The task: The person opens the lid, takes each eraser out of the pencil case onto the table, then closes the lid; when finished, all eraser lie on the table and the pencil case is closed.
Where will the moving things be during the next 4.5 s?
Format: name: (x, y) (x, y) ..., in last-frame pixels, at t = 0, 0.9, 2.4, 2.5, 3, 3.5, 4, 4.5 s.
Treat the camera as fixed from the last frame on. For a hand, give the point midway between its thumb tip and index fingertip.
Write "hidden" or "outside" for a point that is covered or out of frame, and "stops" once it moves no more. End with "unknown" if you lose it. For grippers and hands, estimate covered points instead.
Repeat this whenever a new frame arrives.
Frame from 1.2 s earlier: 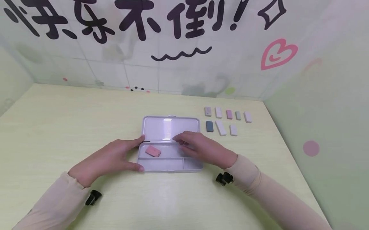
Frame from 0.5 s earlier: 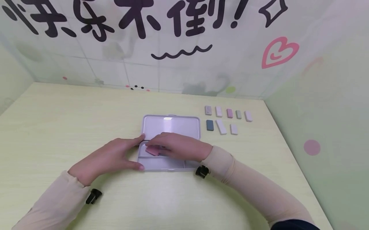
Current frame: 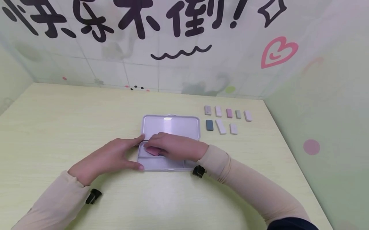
salmon-pink eraser: (153, 151) (155, 151) (172, 140) (178, 137) (216, 128) (241, 127) stops
right hand: (151, 152) (149, 152) (172, 141) (179, 138) (216, 128) (244, 127) (247, 130) (246, 130)

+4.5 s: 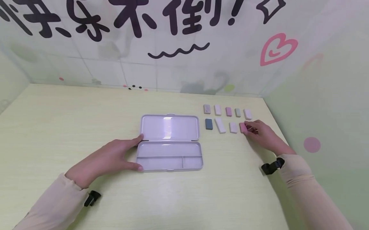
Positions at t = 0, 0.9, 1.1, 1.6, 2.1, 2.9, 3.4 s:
lavender hinged pencil case: (170, 142) (170, 142) (170, 142) (170, 143) (170, 144) (170, 154) (169, 155)
right hand: (246, 128) (218, 120) (205, 120) (198, 119) (199, 120) (192, 164) (188, 163)

